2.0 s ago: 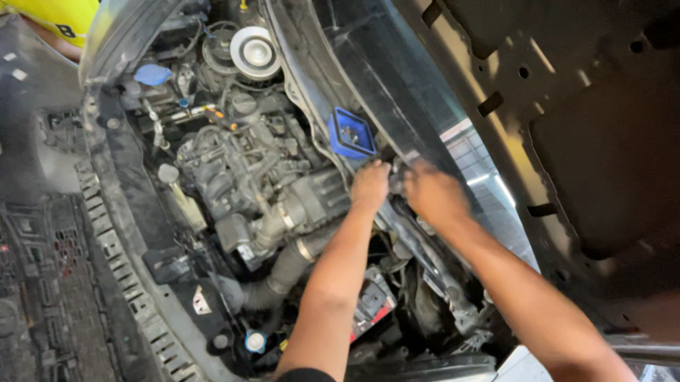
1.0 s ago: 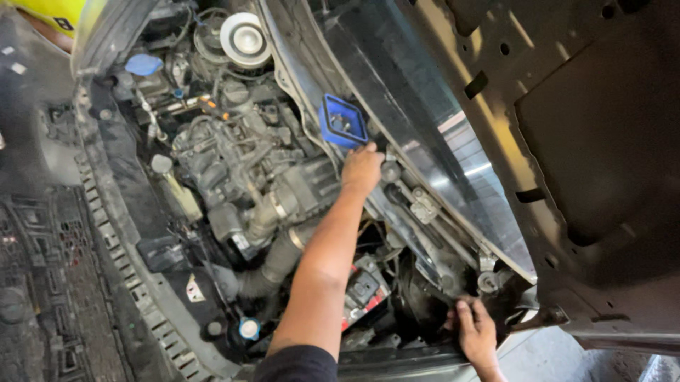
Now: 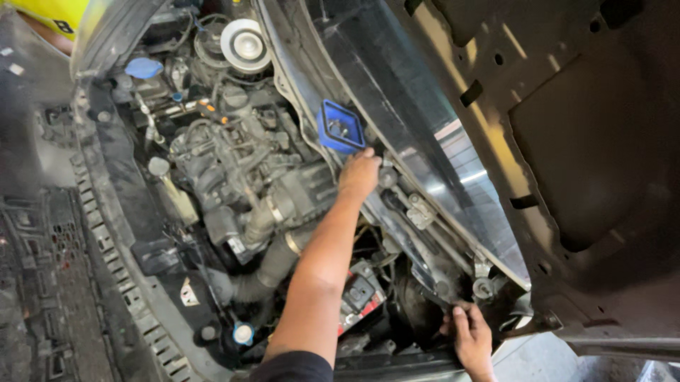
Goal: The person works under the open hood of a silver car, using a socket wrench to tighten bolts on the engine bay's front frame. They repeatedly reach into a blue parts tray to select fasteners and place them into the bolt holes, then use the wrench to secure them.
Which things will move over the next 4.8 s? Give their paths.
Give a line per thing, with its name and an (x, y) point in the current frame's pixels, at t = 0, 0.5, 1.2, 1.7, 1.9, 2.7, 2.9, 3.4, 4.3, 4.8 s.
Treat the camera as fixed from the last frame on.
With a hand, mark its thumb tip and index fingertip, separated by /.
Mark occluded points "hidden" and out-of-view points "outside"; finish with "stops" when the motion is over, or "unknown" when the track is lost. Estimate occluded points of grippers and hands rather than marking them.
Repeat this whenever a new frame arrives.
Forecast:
socket wrench: (440, 302) (410, 177) (397, 159) (396, 160) (395, 161) (395, 156) (394, 156) (423, 197) (417, 181) (440, 194)
right hand: (457, 309)/(452, 305) (421, 183)/(424, 179) (406, 159)/(409, 156) (407, 161)/(410, 158) (406, 161)/(408, 157) (406, 159)/(408, 155) (407, 156)/(409, 153) (435, 206)/(436, 200) (429, 186)/(431, 181) (465, 172)/(463, 179)

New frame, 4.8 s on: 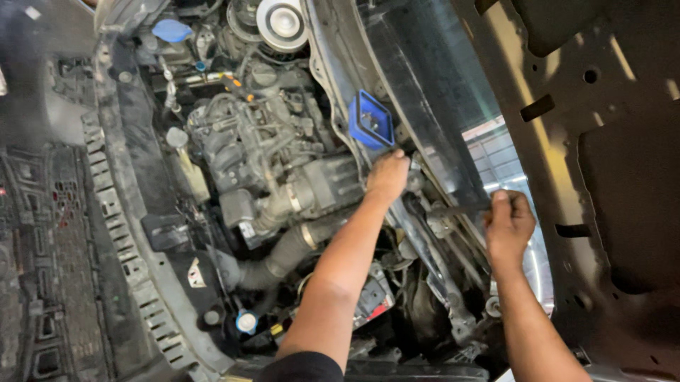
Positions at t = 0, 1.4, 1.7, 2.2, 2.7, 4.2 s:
blue parts tray: (371, 120) (371, 120) (371, 120) (370, 118) (361, 139) (362, 136)
left hand: (400, 166)/(401, 168) (387, 182)/(386, 164) (369, 148)/(362, 136) (353, 124)/(339, 106) (345, 146)/(337, 127) (344, 146)/(337, 126)
right hand: (498, 192)/(493, 198) (405, 162)/(408, 164) (402, 159)/(404, 162) (399, 164)/(402, 166) stops

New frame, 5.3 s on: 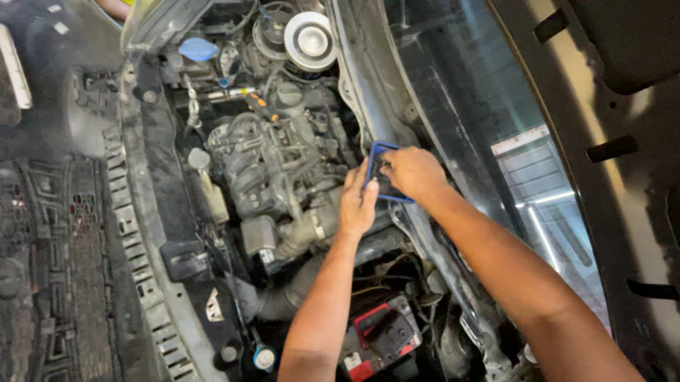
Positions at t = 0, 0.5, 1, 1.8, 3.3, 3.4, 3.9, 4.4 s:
small metal bolt: hidden (437, 151) (438, 174) hidden hidden hidden hidden hidden
small metal bolt: hidden hidden hidden (410, 165) (439, 189) (434, 188) hidden hidden
right hand: (383, 170)/(387, 162) (439, 160)/(445, 152) (437, 182)/(436, 175) (408, 171)/(408, 165) (439, 195)/(435, 187) (446, 199)/(441, 190) (434, 191)/(436, 192) (433, 184)/(439, 180)

